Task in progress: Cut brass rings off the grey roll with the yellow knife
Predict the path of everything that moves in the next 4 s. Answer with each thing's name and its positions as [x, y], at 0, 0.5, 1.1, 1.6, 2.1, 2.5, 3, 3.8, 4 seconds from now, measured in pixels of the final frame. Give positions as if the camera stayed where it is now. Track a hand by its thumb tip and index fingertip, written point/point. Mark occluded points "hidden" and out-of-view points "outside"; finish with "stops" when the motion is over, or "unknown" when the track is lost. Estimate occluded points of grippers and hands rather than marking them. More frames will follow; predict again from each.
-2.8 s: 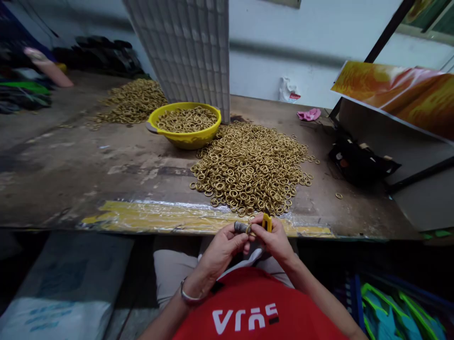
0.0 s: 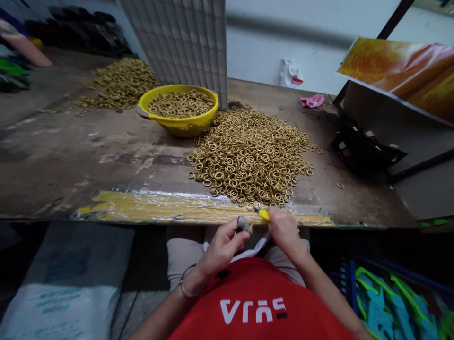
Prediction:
yellow utility knife: [263, 214] [246, 208] [263, 214] [255, 230] [260, 208] [264, 216] [269, 228] [276, 212] [272, 210]
brass ring: hidden hidden hidden hidden hidden [250, 218] [254, 224] [245, 240] hidden
left hand: [250, 232]/[247, 237] [237, 219]/[237, 221] [241, 225]/[246, 226] [245, 227]/[244, 232] [244, 224]/[241, 230] [246, 216]/[245, 220] [253, 227]/[253, 233] [245, 248]/[240, 249] [241, 253]/[239, 245]
right hand: [275, 220]/[268, 219] [256, 212]/[253, 211] [248, 214]/[249, 219] [263, 233]/[253, 227] [268, 212]/[266, 212] [255, 216]/[258, 224] [263, 228]/[256, 227] [277, 214]/[275, 215] [274, 212]/[274, 214]

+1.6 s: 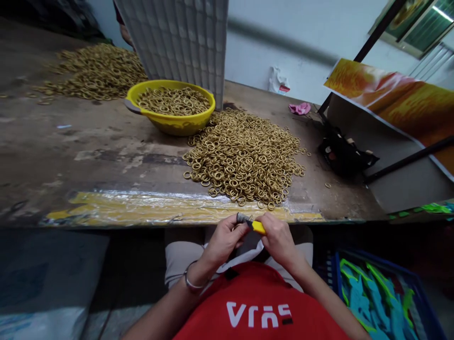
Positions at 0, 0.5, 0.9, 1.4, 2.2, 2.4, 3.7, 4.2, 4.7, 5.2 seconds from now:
yellow utility knife: [258, 227] [259, 206] [267, 212] [272, 223] [275, 209] [270, 208] [271, 217] [259, 222] [279, 206] [272, 216]
brass ring: hidden hidden [253, 215] [258, 220] [248, 237] hidden hidden hidden hidden hidden
left hand: [252, 223]/[249, 229] [250, 220]/[245, 226] [250, 213]/[248, 217] [259, 223]/[257, 228] [248, 244]/[243, 246] [241, 251]/[239, 243] [256, 217]/[253, 218] [254, 219]/[250, 222] [250, 224]/[250, 222] [253, 227]/[254, 224]
right hand: [265, 229]/[255, 224] [266, 210]/[264, 210] [258, 212]/[261, 221] [266, 223]/[259, 223] [275, 212]/[274, 213] [272, 210]/[272, 212] [265, 217]/[262, 220] [271, 227]/[259, 222] [269, 206]/[268, 213] [258, 221]/[258, 225]

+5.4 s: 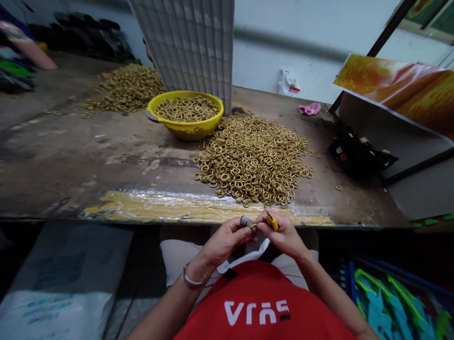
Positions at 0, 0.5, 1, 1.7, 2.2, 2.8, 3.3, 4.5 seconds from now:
yellow utility knife: [272, 221] [260, 229] [269, 207] [266, 223] [256, 224] [254, 205] [257, 203] [253, 224]
brass ring: hidden hidden hidden hidden hidden hidden [242, 209] [242, 220]
left hand: [253, 230]/[254, 231] [249, 228]/[249, 232] [246, 225]/[244, 231] [254, 223]/[250, 219] [247, 222]/[245, 225] [233, 226]/[230, 231] [232, 215]/[232, 217] [243, 221]/[241, 227]
right hand: [258, 224]/[259, 230] [267, 232]/[256, 227] [274, 209]/[272, 210] [254, 213]/[258, 217] [265, 227]/[258, 226] [263, 209]/[258, 208] [247, 206]/[250, 213] [261, 226]/[254, 225]

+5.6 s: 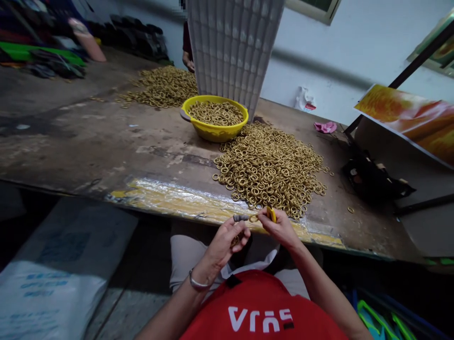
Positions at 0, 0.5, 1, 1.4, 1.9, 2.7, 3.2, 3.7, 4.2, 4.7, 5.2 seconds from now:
yellow utility knife: [272, 214] [267, 229] [272, 216] [253, 208] [275, 218] [266, 233] [269, 207] [268, 201] [286, 206] [286, 226] [277, 231]
brass ring: [253, 218] [259, 226] [261, 239] hidden hidden hidden hidden hidden hidden hidden hidden
left hand: [246, 222]/[245, 225] [261, 230]/[256, 235] [260, 241]/[256, 245] [244, 223]/[245, 227] [256, 227]/[256, 229] [263, 240]/[259, 246] [251, 267]/[252, 248] [260, 240]/[260, 239] [263, 230]/[260, 228] [272, 229]/[268, 227] [275, 226]/[270, 229]
right hand: [259, 214]/[259, 222] [268, 230]/[262, 230] [279, 224]/[273, 223] [261, 212]/[259, 211] [262, 218]/[261, 224] [279, 232]/[272, 229] [276, 211]/[271, 208] [272, 204]/[271, 204] [274, 207]/[274, 212] [271, 223]/[272, 227] [286, 237]/[275, 231]

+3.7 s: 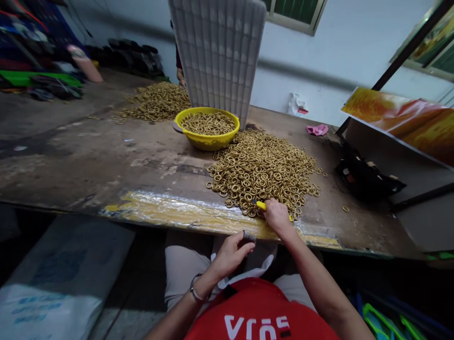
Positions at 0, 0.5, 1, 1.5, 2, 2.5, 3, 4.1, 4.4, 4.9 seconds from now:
yellow utility knife: [262, 206] [278, 210] [277, 229] [270, 235] [288, 225] [272, 223] [285, 232] [268, 240] [277, 223] [278, 233]
brass ring: hidden [268, 222] [260, 227] [263, 224] [265, 240] hidden hidden hidden hidden hidden
left hand: [254, 245]/[255, 245] [254, 234]/[253, 233] [263, 233]/[260, 232] [266, 230]/[262, 233] [267, 245]/[262, 251] [261, 237]/[257, 237] [254, 234]/[251, 237] [262, 247]/[259, 250] [259, 242]/[254, 248] [260, 235]/[256, 239]
right hand: [266, 208]/[266, 208] [266, 211]/[266, 216] [262, 227]/[264, 231] [280, 240]/[269, 235] [289, 226]/[285, 227] [271, 225]/[272, 229] [273, 231]/[273, 238] [282, 241]/[275, 239] [279, 226]/[279, 228] [268, 236]/[272, 244]

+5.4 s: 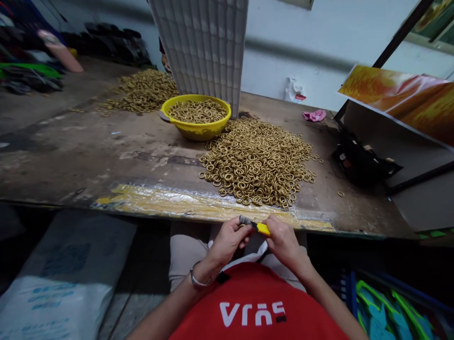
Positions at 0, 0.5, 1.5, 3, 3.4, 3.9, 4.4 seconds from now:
yellow utility knife: [262, 229] [283, 205] [284, 201] [263, 226] [282, 205] [282, 200] [268, 218]
left hand: [256, 225]/[251, 230] [254, 230]/[250, 236] [258, 218]/[256, 224] [256, 224]/[253, 230] [251, 221]/[249, 229] [256, 218]/[252, 224] [255, 219]/[253, 220]
right hand: [269, 233]/[260, 229] [286, 209]/[283, 210] [287, 204]/[285, 205] [273, 229]/[262, 226] [282, 207]/[281, 210] [271, 201]/[275, 209] [257, 208]/[260, 218]

